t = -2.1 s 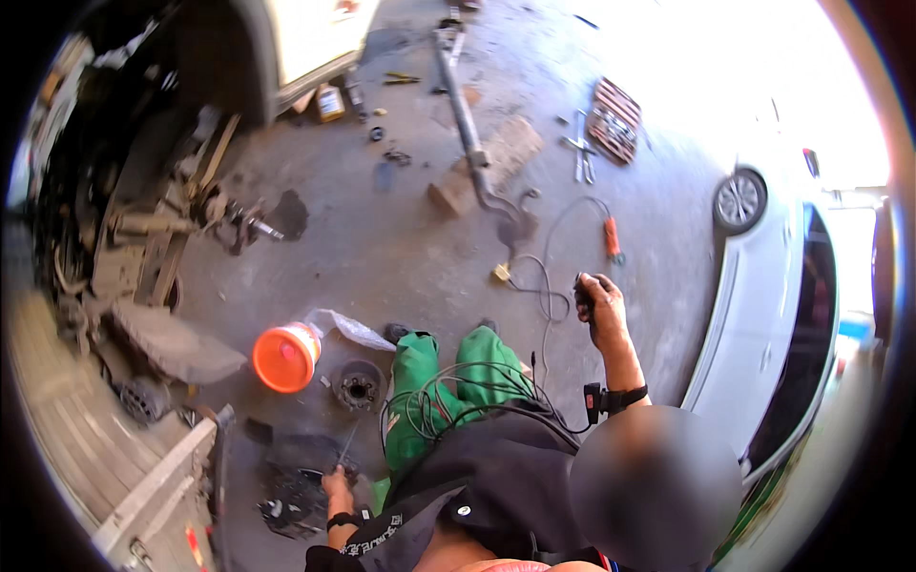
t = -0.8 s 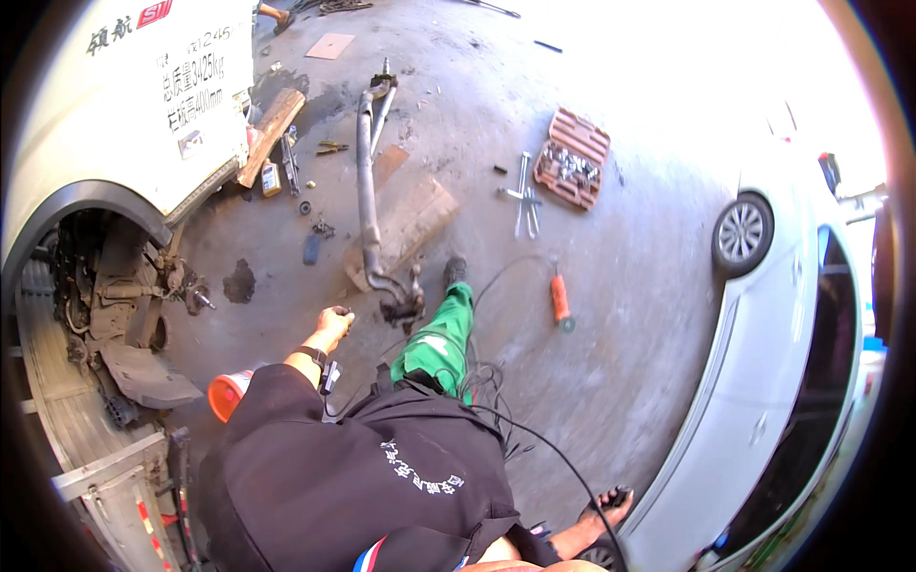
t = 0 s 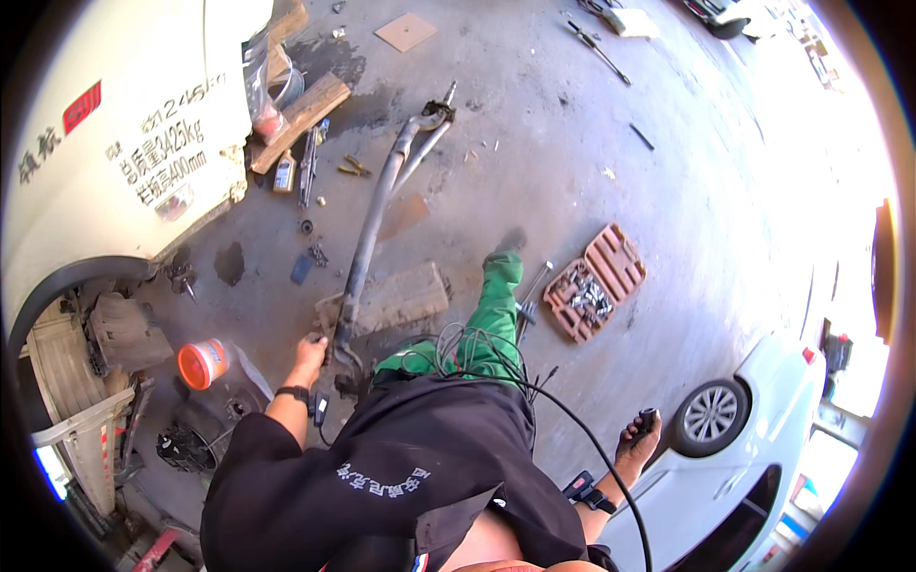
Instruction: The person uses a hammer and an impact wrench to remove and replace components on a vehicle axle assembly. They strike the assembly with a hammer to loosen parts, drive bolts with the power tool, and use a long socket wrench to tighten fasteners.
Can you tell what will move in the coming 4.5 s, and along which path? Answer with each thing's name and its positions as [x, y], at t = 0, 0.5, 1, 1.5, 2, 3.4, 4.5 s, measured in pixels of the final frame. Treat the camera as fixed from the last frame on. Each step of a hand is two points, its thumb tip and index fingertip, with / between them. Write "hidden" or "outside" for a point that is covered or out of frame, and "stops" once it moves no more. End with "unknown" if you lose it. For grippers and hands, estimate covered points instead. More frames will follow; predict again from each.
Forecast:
large dark impact socket: [643, 423] [706, 166] [682, 48] outside outside outside outside
left hand: [325, 335]/[326, 337] [375, 274]/[373, 279] [427, 141]/[429, 146] [413, 45]/[413, 53] [439, 8]/[442, 10] outside outside
right hand: [660, 414]/[648, 415] [712, 150]/[704, 159] [683, 37]/[677, 41] outside outside outside outside

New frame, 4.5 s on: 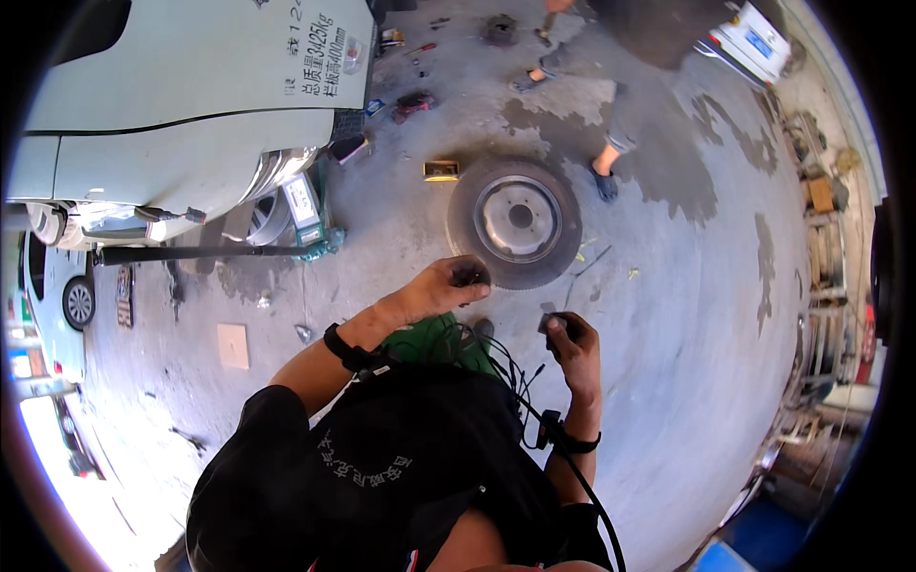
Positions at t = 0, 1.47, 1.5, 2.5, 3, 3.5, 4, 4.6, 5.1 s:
large dark impact socket: [554, 326] outside outside outside [368, 32] [366, 37] hidden hidden hidden
left hand: [487, 289]/[486, 283] [448, 8]/[452, 9] [445, 9]/[449, 10] [443, 26]/[443, 25] [432, 43]/[432, 41] [417, 36]/[416, 34] [403, 30]/[399, 29] [399, 39]/[394, 37] [391, 58]/[388, 56]
right hand: [552, 319]/[548, 322] outside outside [392, 10]/[388, 8] [369, 39]/[362, 40] [366, 40]/[359, 41] [421, 76]/[414, 81] [409, 107]/[403, 110] [410, 111]/[410, 113]

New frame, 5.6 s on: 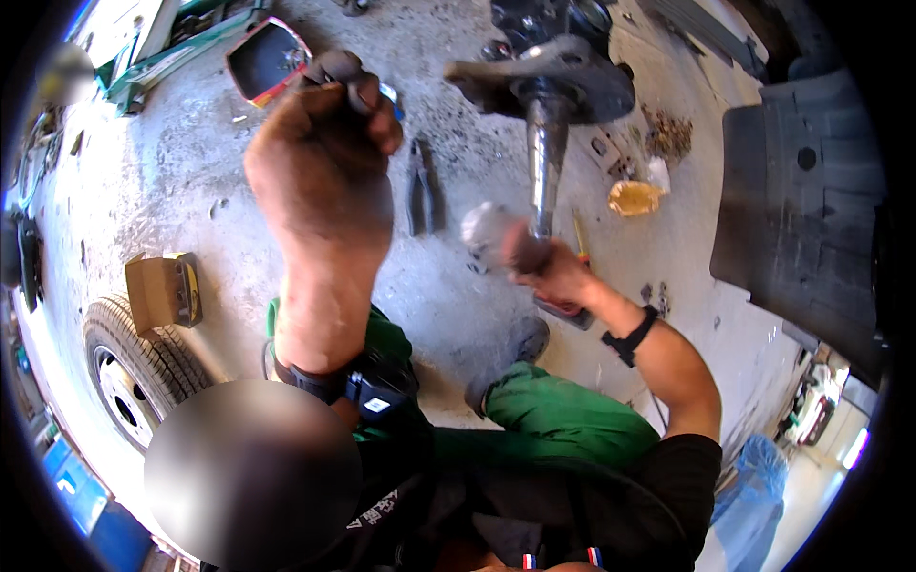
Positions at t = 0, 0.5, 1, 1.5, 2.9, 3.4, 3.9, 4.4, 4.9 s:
red cordless impact wrench: [527, 262] [686, 272] [712, 181] [694, 130] [698, 181] [714, 159] [705, 146] [711, 144] [711, 138]
left hand: [321, 88]/[347, 67] [403, 49]/[424, 36] [431, 31]/[443, 26] [443, 39]/[460, 35] [439, 38]/[457, 28] [438, 52]/[450, 38] [434, 54]/[443, 37] [427, 37]/[445, 34] [430, 35]/[447, 29]
right hand: [516, 279]/[513, 253] [671, 278]/[665, 247] [688, 161]/[687, 163] [672, 120]/[674, 132] [648, 116]/[650, 131] [666, 127]/[670, 136] [661, 124]/[665, 128] [668, 126]/[672, 129] [674, 127]/[677, 129]

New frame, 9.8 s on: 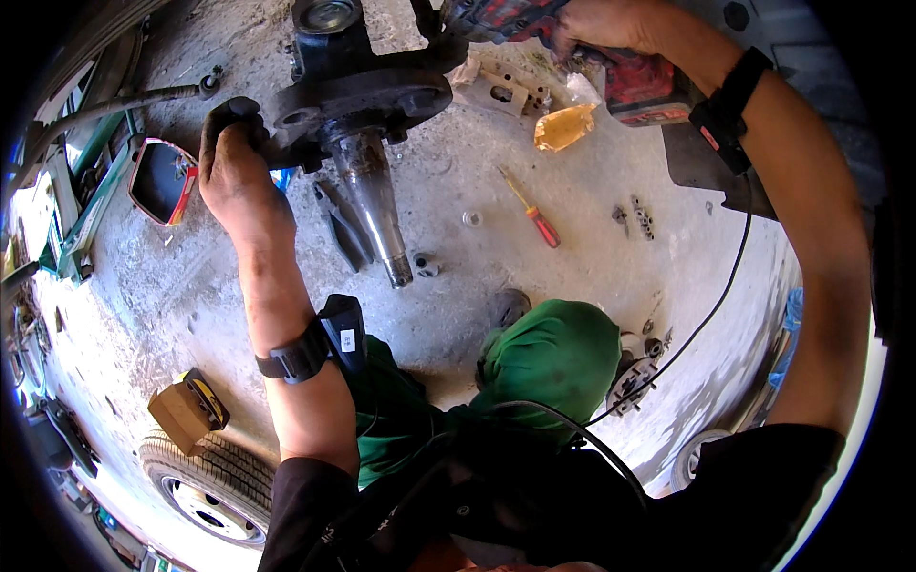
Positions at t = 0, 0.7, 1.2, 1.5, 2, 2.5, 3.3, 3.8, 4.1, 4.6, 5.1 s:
large dark impact socket: [449, 50] [449, 50] [449, 50] [449, 50] [489, 24] [645, 16] [577, 165] stops
red cordless impact wrench: [598, 47] [594, 8] [572, 171] [574, 202] [562, 202] stops
left hand: [242, 126]/[254, 106] [238, 122]/[254, 105] [240, 123]/[256, 105] [236, 131]/[244, 118] [204, 139]/[211, 120] [190, 167]/[188, 143] [230, 221]/[213, 196] [220, 206]/[202, 182] [212, 201]/[194, 179] [231, 170]/[213, 141] [225, 208]/[203, 189]
right hand: [561, 57]/[566, 47] [553, 32]/[567, 30] [563, 173]/[573, 159] [566, 202]/[574, 187] [430, 49]/[441, 12] outside [562, 169]/[571, 167] [557, 176]/[570, 173] [559, 170]/[570, 170] stops

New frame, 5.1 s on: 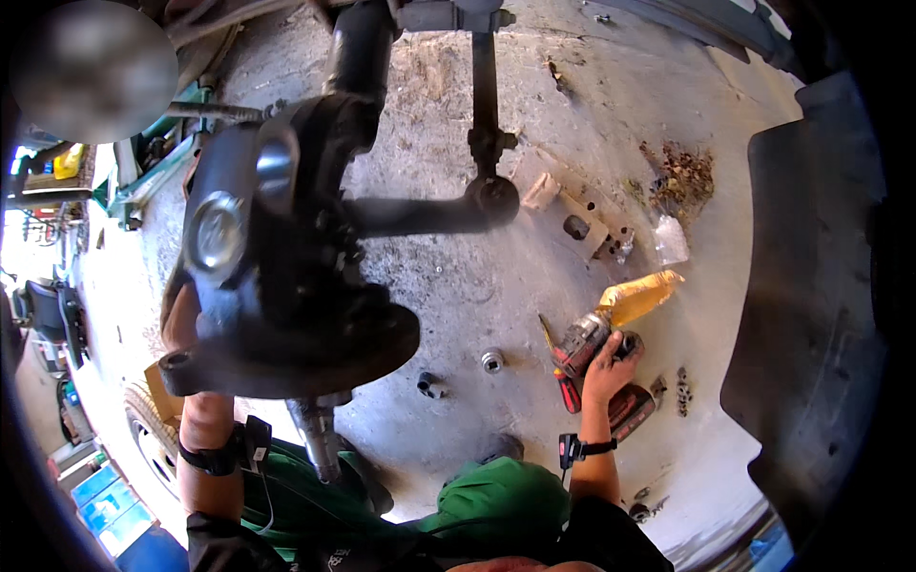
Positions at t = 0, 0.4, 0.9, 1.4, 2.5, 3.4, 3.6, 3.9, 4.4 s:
large dark impact socket: [627, 345] [622, 355] [622, 353] [624, 344] [511, 194] [500, 196] stops
red cordless impact wrench: [601, 372] [601, 372] [601, 372] [601, 372] [601, 372] [608, 365] [606, 369] [633, 384] [659, 280]
left hand: [217, 307]/[205, 273] [217, 325]/[208, 290] [214, 328]/[207, 294] [222, 296]/[221, 258] [251, 222]/[256, 214] [242, 228]/[266, 211] [251, 227]/[275, 211] [247, 229]/[269, 210] [258, 225]/[285, 211]
right hand: [619, 332]/[632, 335] [615, 343]/[628, 342] [616, 342]/[624, 342] [617, 331]/[628, 332] [484, 181]/[530, 155] [592, 357]/[616, 344] [598, 354]/[611, 345] [618, 334]/[624, 300] [624, 242]/[634, 238]

